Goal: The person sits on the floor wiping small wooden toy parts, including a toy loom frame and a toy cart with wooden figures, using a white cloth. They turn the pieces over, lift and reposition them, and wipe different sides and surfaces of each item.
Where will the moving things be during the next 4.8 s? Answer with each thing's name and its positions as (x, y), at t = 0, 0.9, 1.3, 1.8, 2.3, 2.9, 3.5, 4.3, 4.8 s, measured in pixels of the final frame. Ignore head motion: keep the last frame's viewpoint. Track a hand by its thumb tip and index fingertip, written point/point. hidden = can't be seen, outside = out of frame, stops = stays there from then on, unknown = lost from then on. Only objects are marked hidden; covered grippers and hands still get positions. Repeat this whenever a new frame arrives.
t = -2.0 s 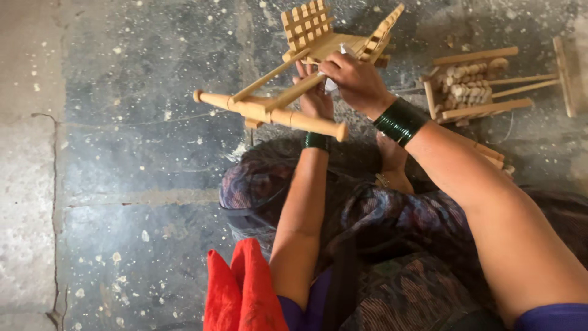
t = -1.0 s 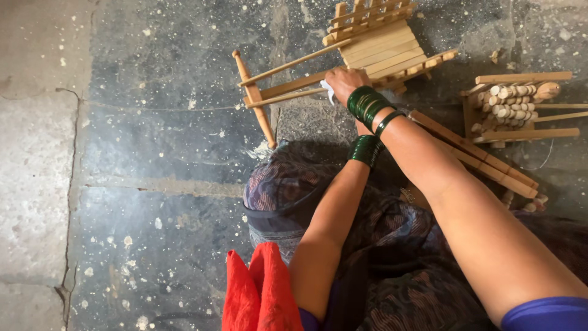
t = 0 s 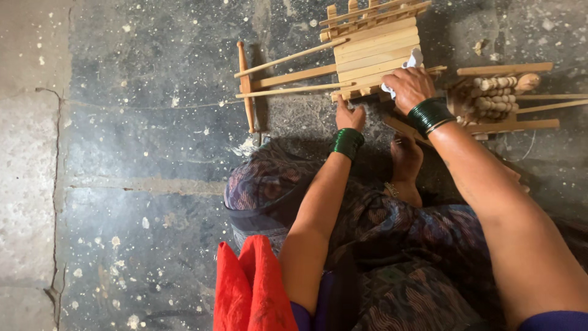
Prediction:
wooden toy cart with empty slatted bed: (377, 55) (393, 96) (387, 98) (380, 101) (401, 67) (404, 56) stops
white cloth: (401, 74) (419, 65) (410, 60) (399, 55) (390, 68) (379, 125) (393, 82) (408, 83) (354, 141)
long notched wooden stick: (412, 133) (412, 133) (412, 133) (412, 133) (412, 133) (449, 154) (407, 116) (409, 87) (375, 114)
left hand: (362, 100)/(337, 87) (417, 144)/(408, 133) (371, 111)/(368, 105) (316, 149)/(310, 137) (307, 161)/(304, 149) (346, 186)/(343, 172) (325, 183)/(340, 172) (313, 182)/(312, 177) (368, 122)/(376, 88)
right hand: (395, 80)/(380, 77) (418, 57)/(403, 42) unknown

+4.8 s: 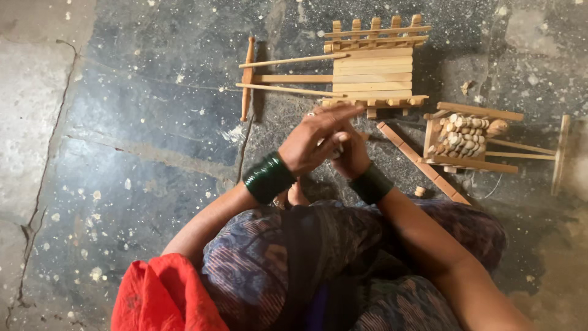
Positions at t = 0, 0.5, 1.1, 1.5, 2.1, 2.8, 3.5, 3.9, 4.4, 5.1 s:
white cloth: (336, 150) (366, 119) (377, 142) (379, 64) (368, 129) (380, 119) (408, 91) (371, 133) (382, 111) (364, 133)
long notched wooden stick: (347, 124) (383, 98) (365, 103) (371, 110) (365, 109) (376, 103) (375, 125) (369, 116) (370, 124) (367, 112)
left hand: (345, 132)/(357, 102) (387, 88)/(415, 84) (384, 75)/(377, 53) (389, 76)/(390, 65) (371, 69)/(380, 56) (385, 84)/(386, 70) (382, 89)/(396, 68) (369, 86)/(386, 81) (381, 90)/(388, 85) (367, 85)/(386, 73)
right hand: (334, 132)/(326, 117) (359, 112)/(370, 94) (390, 131)/(389, 110) (383, 95)/(403, 65) (367, 122)/(384, 97) (369, 110)/(376, 100) (408, 99)/(422, 71) (366, 135)/(372, 122) (366, 118)/(376, 109) (356, 138)/(369, 128)

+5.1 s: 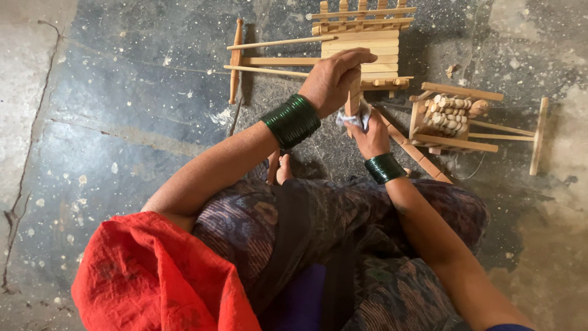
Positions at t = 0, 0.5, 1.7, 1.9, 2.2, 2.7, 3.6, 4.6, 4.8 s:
wooden toy cart with empty slatted bed: (363, 51) (363, 51) (360, 53) (358, 58) (353, 72) (350, 79) stops
white cloth: (353, 119) (351, 133) (352, 90) (348, 90) (353, 98) (363, 111) (368, 63) (368, 59) (379, 68)
long notched wooden stick: (354, 94) (353, 106) (335, 110) (330, 106) (325, 107) (320, 104) (368, 59) (361, 55) (361, 20)
left hand: (354, 67)/(372, 54) (355, 74)/(365, 60) (342, 95)/(347, 74) (334, 96)/(339, 73) (332, 95)/(335, 72) (321, 84)/(327, 65) (335, 131)/(341, 119) (328, 154)/(334, 148) (327, 155)/(332, 149)
right hand: (345, 124)/(358, 114) (342, 134)/(350, 126) (355, 87)/(347, 80) (352, 91)/(345, 83) (342, 106)/(342, 100) (356, 117)/(352, 100) (378, 55)/(367, 52) (376, 55)/(366, 46) (374, 74)/(371, 60)

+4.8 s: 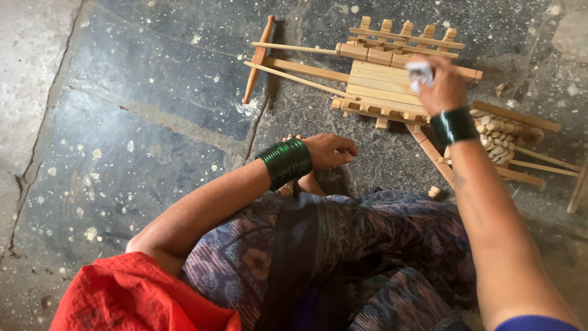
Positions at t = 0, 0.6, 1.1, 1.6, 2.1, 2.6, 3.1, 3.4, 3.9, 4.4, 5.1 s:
wooden toy cart with empty slatted bed: (386, 83) (390, 82) (394, 53) (398, 45) stops
white cloth: (419, 74) (374, 114) (380, 79) (416, 88) (396, 123) (365, 98) (368, 123) (382, 130) (373, 114) (376, 126) (384, 97)
long notched wooden stick: (437, 159) (437, 159) (437, 159) (437, 159) (455, 189) (413, 124) (424, 132) (439, 140) (429, 137) (399, 137) (449, 164)
left hand: (351, 159)/(356, 154) (352, 158)/(355, 153) (352, 161)/(355, 155) (351, 161)/(354, 156) (353, 155)/(356, 151) (341, 114)/(340, 79) (352, 102)/(350, 77) (352, 92)/(352, 77) (357, 83)/(371, 66) (350, 86)/(360, 77) (369, 97)/(394, 72)
right hand: (412, 79)/(411, 64) (388, 108)/(376, 105) (393, 74)/(384, 72) (418, 87)/(415, 74) (397, 130)/(401, 114) (361, 104)/(366, 85) (349, 117)/(364, 104) (364, 122)/(380, 116) (350, 110)/(363, 102) (353, 121)/(366, 117) (355, 96)/(362, 92)

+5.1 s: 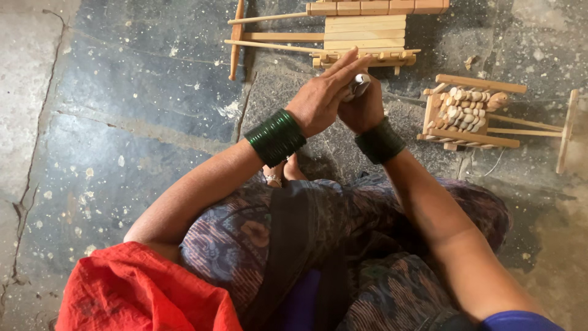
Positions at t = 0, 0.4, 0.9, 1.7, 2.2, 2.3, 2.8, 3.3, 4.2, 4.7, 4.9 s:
white cloth: (359, 85) (358, 118) (352, 105) (351, 121) (345, 111) (349, 122) (353, 111) (400, 90) (385, 74) (351, 115) (356, 128)
long notched wooden stick: (349, 90) (335, 101) (343, 96) (337, 105) (332, 99) (331, 102) (360, 104) (362, 103) (358, 105) (344, 87) (349, 94)
left hand: (342, 84)/(363, 58) (327, 80)/(335, 53) (346, 83)/(341, 63) (324, 80)/(346, 61) (333, 73)/(352, 52) (328, 76)/(348, 58) (366, 117)/(375, 90) (365, 106)/(362, 96) (361, 106)/(359, 98) (348, 88)/(351, 85) (348, 88)/(347, 80)
right hand: (331, 87)/(337, 82) (336, 115)/(346, 111) (327, 105)/(337, 97) (330, 126)/(340, 122) (320, 112)/(330, 104) (326, 123)/(336, 117) (346, 116)/(348, 106) (388, 82)/(376, 67) (358, 74)/(352, 70) (348, 108)/(356, 83) (343, 121)/(350, 105)

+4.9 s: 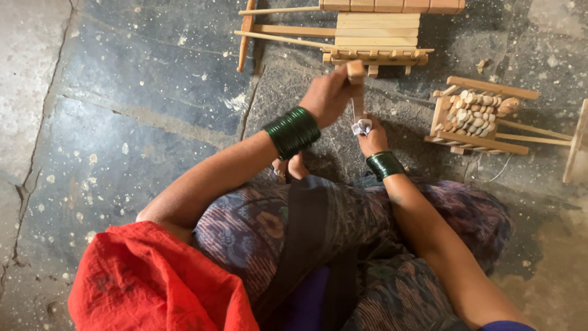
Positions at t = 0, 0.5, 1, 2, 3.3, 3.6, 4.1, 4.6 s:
white cloth: (362, 127) (355, 107) (386, 114) (403, 104) (383, 116) (400, 117) (475, 110) (411, 120)
long notched wooden stick: (357, 92) (348, 82) (347, 86) (430, 81) (453, 67) (468, 77) (448, 97) (449, 87)
left hand: (357, 85)/(356, 78) (355, 84)/(350, 75) (327, 76)/(333, 69) (343, 124)/(371, 122) (351, 125)/(351, 114) (349, 134)/(338, 119) (345, 137)/(341, 129) (345, 135)/(342, 126)
right hand: (349, 119)/(357, 104) (338, 99)/(345, 92) (367, 105)/(379, 92) (392, 89)/(387, 92) (382, 101)/(369, 98) (379, 106)/(372, 101) (489, 88)/(472, 78) (390, 109)/(392, 97)

